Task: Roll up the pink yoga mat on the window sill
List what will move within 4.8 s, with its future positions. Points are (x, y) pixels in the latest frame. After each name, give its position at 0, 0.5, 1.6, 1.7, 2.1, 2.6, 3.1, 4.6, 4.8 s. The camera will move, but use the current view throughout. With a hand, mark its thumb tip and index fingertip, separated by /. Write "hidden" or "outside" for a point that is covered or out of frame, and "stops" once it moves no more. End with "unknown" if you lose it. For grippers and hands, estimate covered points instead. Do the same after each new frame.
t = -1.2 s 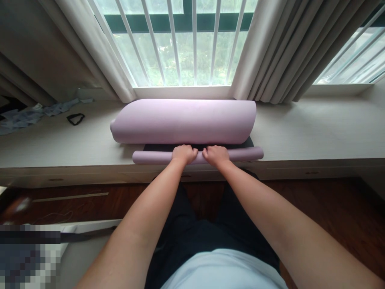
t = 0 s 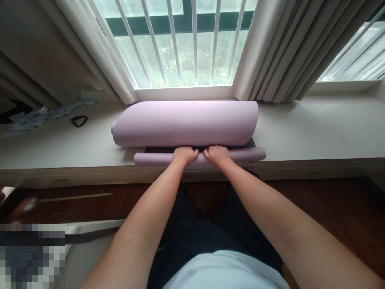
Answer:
pink yoga mat: (190, 132) (190, 129) (189, 128) (190, 129) (190, 132) (201, 134) (199, 134) (187, 138) (187, 138)
right hand: (205, 149)/(209, 153) (205, 148)/(209, 152) (204, 147)/(208, 149) (204, 147)/(208, 149) (206, 151)/(210, 155) (208, 157)/(212, 160) (206, 153)/(211, 156) stops

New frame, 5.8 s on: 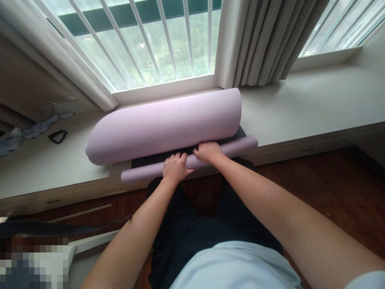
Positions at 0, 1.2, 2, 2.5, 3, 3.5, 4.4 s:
right hand: (195, 150)/(199, 151) (195, 149)/(200, 152) (196, 152)/(200, 154) (198, 161)/(203, 159) (195, 154)/(202, 156) (197, 152)/(202, 154) (197, 150)/(202, 152)

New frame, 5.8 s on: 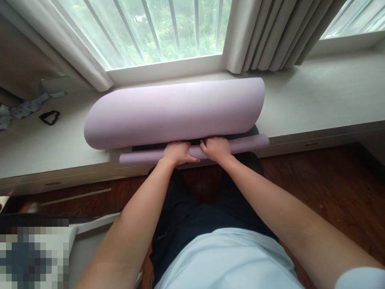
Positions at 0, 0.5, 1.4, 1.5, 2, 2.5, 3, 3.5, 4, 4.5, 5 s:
right hand: (202, 141)/(207, 146) (199, 137)/(204, 140) (201, 144)/(206, 146) (201, 143)/(206, 146) (201, 145)/(206, 147) (201, 144)/(205, 147) (202, 145)/(207, 149) (202, 153)/(202, 147) (201, 146)/(204, 147) (201, 141)/(205, 145) (200, 149)/(202, 143)

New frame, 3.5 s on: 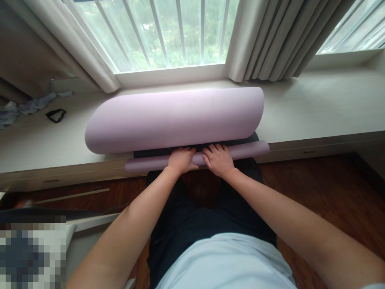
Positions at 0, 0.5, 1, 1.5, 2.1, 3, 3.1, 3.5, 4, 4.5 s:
pink yoga mat: (182, 128) (181, 128) (181, 126) (182, 124) (181, 121) (181, 120) (181, 121) (181, 117) (180, 118) (181, 123)
left hand: (197, 166)/(194, 155) (197, 165)/(192, 152) (194, 164)/(192, 151) (195, 163)/(193, 150) (196, 162)/(192, 150) (197, 163)/(193, 150) (197, 163)/(192, 149) (198, 159)/(195, 145) (198, 159)/(194, 145) (195, 163)/(192, 151)
right hand: (203, 156)/(203, 150) (202, 149)/(205, 150) (202, 144)/(206, 148) (201, 152)/(203, 146) (199, 149)/(205, 147) (202, 145)/(206, 144) (201, 144)/(206, 144) (201, 138)/(206, 142) (201, 138)/(206, 141) (203, 150)/(206, 147)

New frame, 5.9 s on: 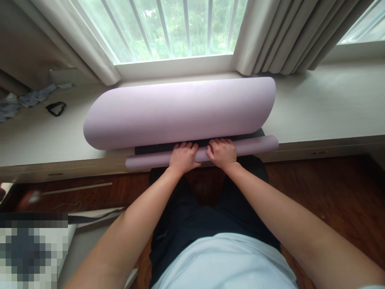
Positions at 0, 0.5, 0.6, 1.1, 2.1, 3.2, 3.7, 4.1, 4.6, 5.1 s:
pink yoga mat: (186, 120) (182, 122) (182, 122) (182, 122) (178, 125) (185, 115) (189, 114) (184, 113) stops
left hand: (199, 162)/(196, 149) (201, 162)/(196, 150) (201, 162)/(196, 150) (201, 163)/(196, 149) (200, 163)/(194, 149) (169, 139)/(170, 141) (170, 135)/(171, 138) (168, 136)/(171, 139) (193, 145)/(188, 136) (194, 150)/(191, 135)
right hand: (208, 146)/(210, 146) (207, 140)/(210, 143) (208, 140)/(210, 144) (208, 142)/(210, 144) (207, 141)/(209, 144) (204, 132)/(207, 137) (204, 150)/(200, 135) (206, 146)/(199, 133) (205, 147)/(199, 134) (199, 148)/(198, 132)

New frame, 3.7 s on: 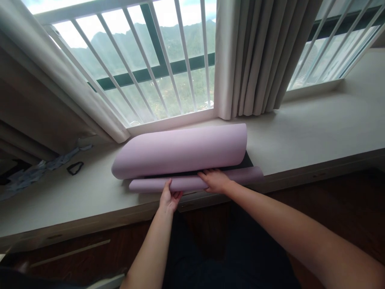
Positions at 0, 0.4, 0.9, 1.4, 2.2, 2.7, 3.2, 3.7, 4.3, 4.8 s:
left hand: (172, 179)/(173, 182) (170, 181)/(173, 184) (192, 188)/(187, 180) (195, 192)/(190, 177) (196, 189)/(191, 179) (199, 189)/(194, 176) (200, 194)/(196, 182) (201, 192)/(193, 183) (201, 189)/(193, 177) (203, 185)/(193, 174)

